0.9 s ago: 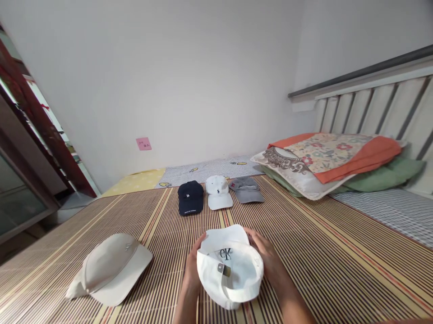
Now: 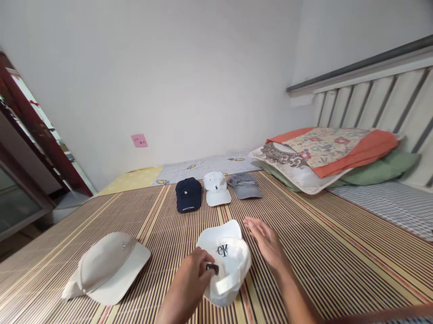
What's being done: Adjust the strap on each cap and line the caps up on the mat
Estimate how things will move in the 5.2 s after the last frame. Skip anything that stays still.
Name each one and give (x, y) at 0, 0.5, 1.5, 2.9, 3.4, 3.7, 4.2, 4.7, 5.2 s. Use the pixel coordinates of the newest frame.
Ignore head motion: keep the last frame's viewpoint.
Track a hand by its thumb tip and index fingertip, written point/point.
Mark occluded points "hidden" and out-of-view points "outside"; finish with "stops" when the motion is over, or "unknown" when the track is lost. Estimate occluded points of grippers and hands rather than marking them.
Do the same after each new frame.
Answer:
white CK cap: (225, 261) (223, 257) (225, 257) (230, 254) stops
left hand: (210, 269)/(214, 264) (206, 251)/(207, 254) (204, 249)/(205, 255) (208, 264)/(210, 262) (209, 267)/(210, 263) (210, 264)/(212, 266) (212, 262)/(214, 264) (213, 261)/(214, 260) (216, 259)/(217, 260)
right hand: (248, 221)/(243, 219) (234, 281)/(234, 280) (227, 304)/(227, 279) (222, 261)/(226, 274) (226, 264)/(232, 277) (227, 269)/(235, 284) (229, 270)/(235, 283) (228, 266)/(235, 279) (226, 264)/(230, 276)

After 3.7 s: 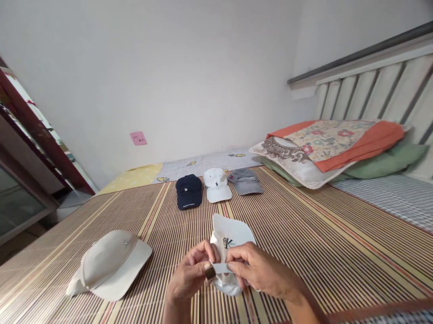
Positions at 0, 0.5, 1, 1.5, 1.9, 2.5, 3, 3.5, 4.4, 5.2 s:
left hand: (210, 262)/(212, 262) (212, 259)/(214, 260) (213, 258)/(214, 257) (216, 256)/(218, 257) (218, 257)/(218, 257) (208, 255)/(210, 254) (205, 247)/(208, 251) (194, 266)/(196, 260) (195, 246)/(194, 254) (199, 246)/(198, 250)
right hand: (228, 265)/(235, 280) (229, 266)/(236, 280) (229, 263)/(235, 275) (226, 260)/(231, 272) (224, 262)/(227, 265) (245, 263)/(243, 258) (238, 260)/(241, 265) (234, 258)/(235, 261) (246, 246)/(250, 254) (247, 242)/(250, 252)

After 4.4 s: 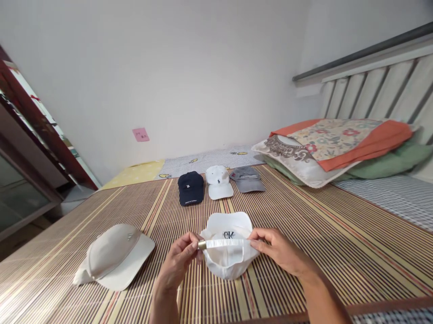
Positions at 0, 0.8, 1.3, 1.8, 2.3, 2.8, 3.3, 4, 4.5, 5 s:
white CK cap: (229, 245) (230, 245) (231, 244) (231, 244) (231, 245) (231, 245) (231, 244) (233, 258) (249, 264) (248, 265)
left hand: (197, 241)/(197, 248) (202, 240)/(201, 244) (206, 239)/(203, 244) (205, 240)/(213, 240) (208, 240)/(206, 247) (196, 234)/(202, 230) (206, 236)/(208, 234) (183, 237)/(193, 224) (203, 237)/(206, 235) (208, 234)/(232, 227)
right hand: (248, 242)/(251, 250) (249, 238)/(252, 248) (250, 237)/(254, 247) (250, 237)/(255, 247) (250, 238)/(254, 248) (256, 227)/(251, 229) (257, 240)/(248, 231) (276, 239)/(253, 227) (279, 219)/(244, 220) (289, 222)/(254, 223)

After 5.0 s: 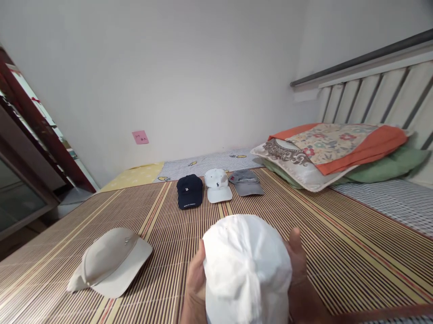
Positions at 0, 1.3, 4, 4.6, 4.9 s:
white CK cap: (247, 272) (247, 264) (245, 261) (240, 253) (228, 245)
left hand: (207, 239)/(231, 232) (204, 230)/(230, 226) (211, 233)/(220, 229) (208, 235)/(213, 231) (198, 234)/(198, 223)
right hand: (288, 227)/(253, 228) (268, 219)/(245, 220) unknown

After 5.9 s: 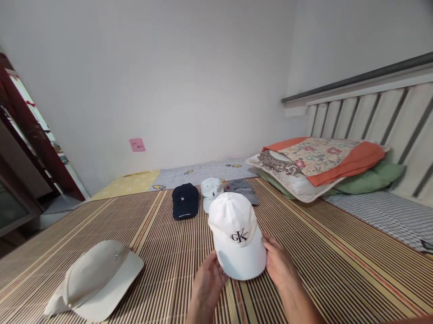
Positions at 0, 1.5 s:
white CK cap: (236, 234) (224, 248)
left hand: (218, 251)/(220, 253) (200, 247)/(202, 233)
right hand: (258, 236)/(258, 231) (248, 240)/(246, 236)

